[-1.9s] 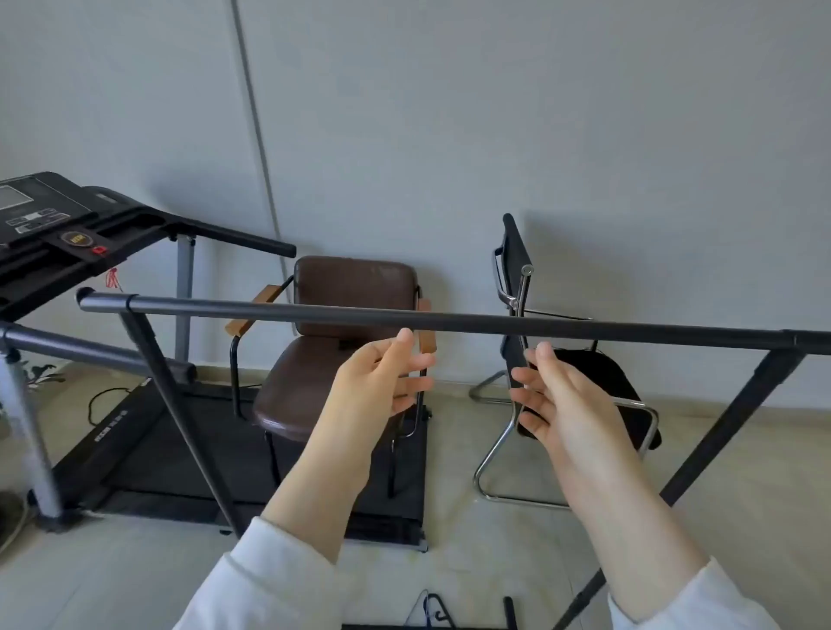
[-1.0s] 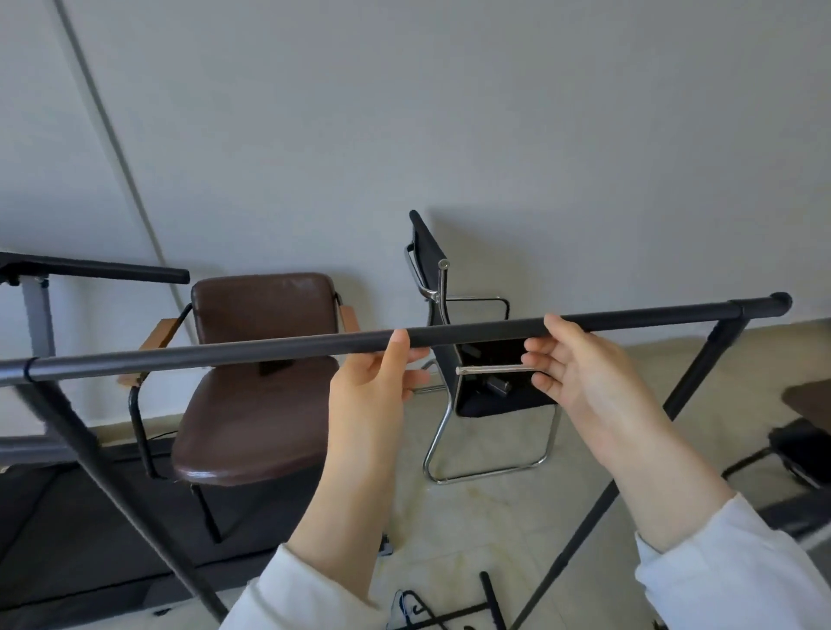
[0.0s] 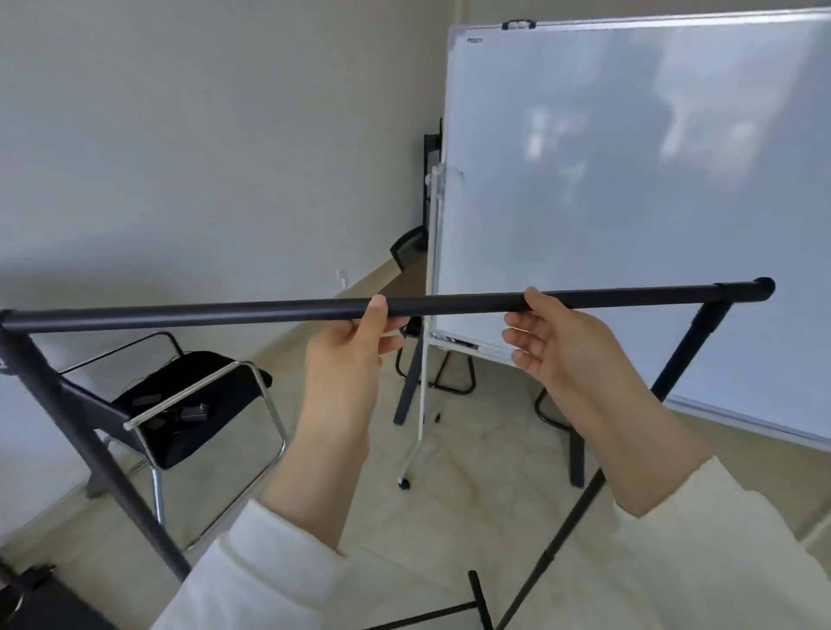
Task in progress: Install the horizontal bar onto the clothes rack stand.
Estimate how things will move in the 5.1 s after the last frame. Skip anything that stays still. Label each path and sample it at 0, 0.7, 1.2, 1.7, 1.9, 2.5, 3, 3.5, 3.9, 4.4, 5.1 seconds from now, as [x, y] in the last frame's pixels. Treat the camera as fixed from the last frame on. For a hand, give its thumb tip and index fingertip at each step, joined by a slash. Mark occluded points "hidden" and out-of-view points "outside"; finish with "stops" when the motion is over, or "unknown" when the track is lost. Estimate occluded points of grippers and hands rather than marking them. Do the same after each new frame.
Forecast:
black metal clothes rack: [428, 305] outside outside hidden hidden hidden hidden hidden hidden hidden hidden
left hand: [378, 295]/[401, 310] outside outside unknown
right hand: [522, 287]/[514, 303] outside unknown

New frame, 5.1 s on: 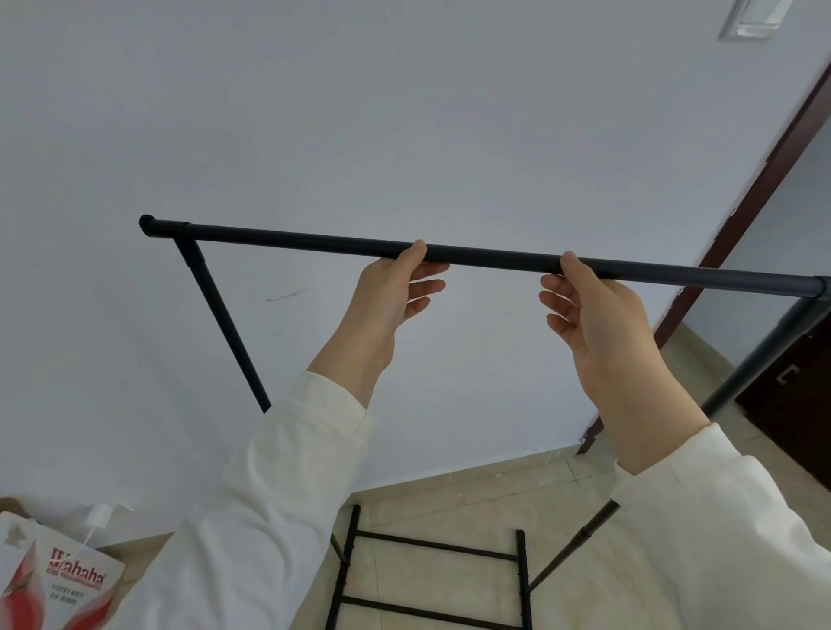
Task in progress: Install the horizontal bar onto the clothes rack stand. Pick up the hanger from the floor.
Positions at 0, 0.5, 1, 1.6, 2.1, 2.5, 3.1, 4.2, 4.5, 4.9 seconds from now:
black metal clothes rack: [480, 257] [492, 261] [492, 261] [524, 261] [504, 230] [495, 212] [532, 207] [584, 200] [584, 200] hidden
left hand: [420, 242]/[439, 251] [443, 259]/[456, 273] [795, 288]/[782, 255] [762, 282]/[731, 273] [720, 222]/[688, 217] [688, 188]/[661, 187] [699, 187]/[673, 189] [748, 289]/[747, 290] outside unknown
right hand: [567, 254]/[556, 266] [603, 313]/[587, 313] [771, 411]/[768, 400] [709, 388]/[707, 379] [678, 330]/[679, 325] [656, 290]/[656, 286] [663, 280]/[659, 276] [794, 416]/[785, 417] outside unknown

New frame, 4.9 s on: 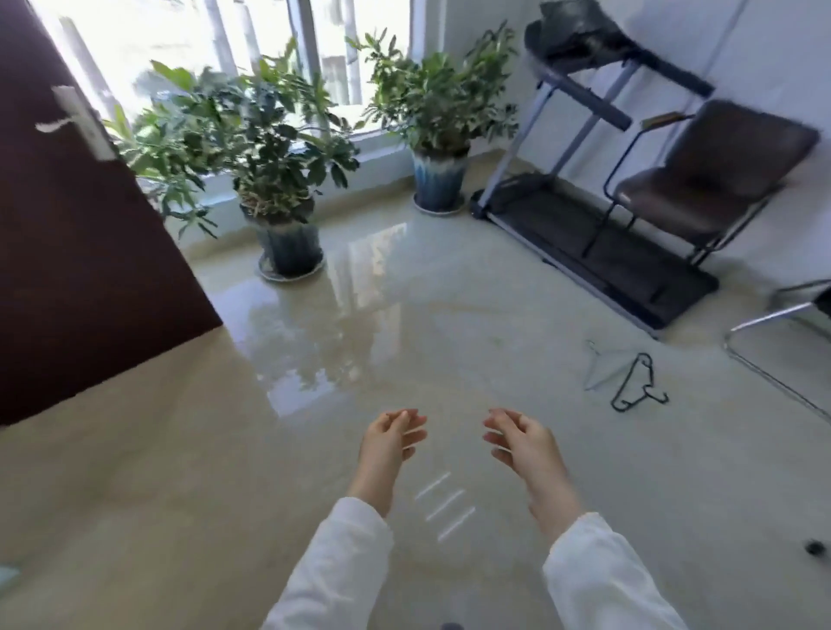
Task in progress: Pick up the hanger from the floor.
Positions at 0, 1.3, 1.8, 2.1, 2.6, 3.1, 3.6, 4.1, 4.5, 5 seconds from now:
blue wire hanger: [605, 366] [605, 366] [605, 366] [605, 366] [605, 366] [605, 366] [617, 360] [643, 323] [670, 257] [667, 228]
black plastic hanger: [636, 384] [636, 384] [636, 384] [636, 384] [636, 384] [633, 385] [638, 376] [663, 333] [717, 277] [689, 224]
left hand: [406, 415]/[420, 415] [723, 248]/[733, 251] [720, 247]/[723, 250] [676, 286]/[678, 288] [606, 354]/[598, 355] [592, 364]/[590, 363] [611, 359]/[612, 359] [647, 322]/[647, 321] [676, 257]/[679, 254] [679, 220]/[677, 216]
right hand: [491, 409]/[486, 410] [779, 275]/[774, 277] [778, 269]/[775, 270] [722, 312]/[719, 317] [646, 381]/[648, 393] [639, 395]/[638, 401] [641, 386]/[641, 388] [668, 340]/[668, 340] [714, 281]/[712, 283] [682, 221]/[684, 221]

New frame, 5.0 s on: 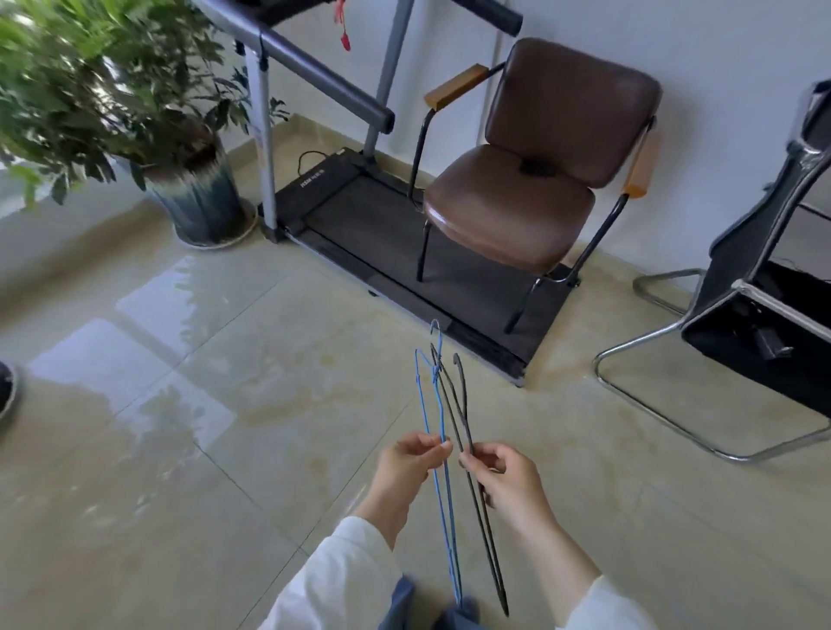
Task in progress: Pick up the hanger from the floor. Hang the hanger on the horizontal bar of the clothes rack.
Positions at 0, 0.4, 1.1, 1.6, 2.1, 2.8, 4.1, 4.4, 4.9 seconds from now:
blue wire hanger: [439, 448] [360, 531] hidden hidden hidden hidden hidden hidden hidden
black plastic hanger: [471, 468] [397, 518] outside hidden hidden hidden hidden hidden hidden
left hand: [453, 443]/[444, 447] [389, 486]/[382, 495] outside unknown
right hand: [458, 450]/[463, 450] [373, 524]/[381, 511] outside unknown

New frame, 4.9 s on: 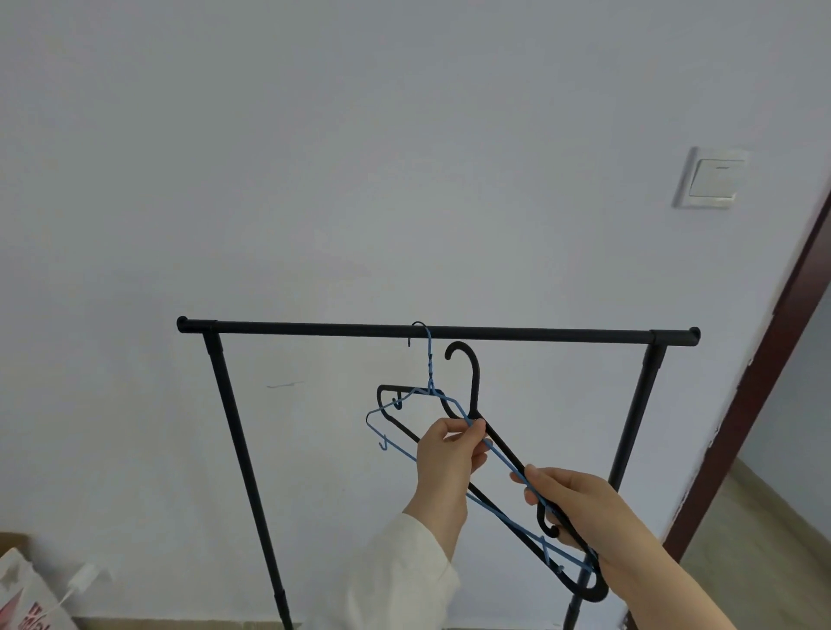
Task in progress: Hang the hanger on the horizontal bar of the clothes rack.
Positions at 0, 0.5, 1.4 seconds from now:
black plastic hanger: [480, 474] [491, 438] [502, 444]
left hand: [483, 417]/[480, 422] [476, 397]/[470, 405] [489, 437]/[485, 432]
right hand: [521, 463]/[505, 490] [537, 425]/[518, 442] [523, 454]/[511, 449]

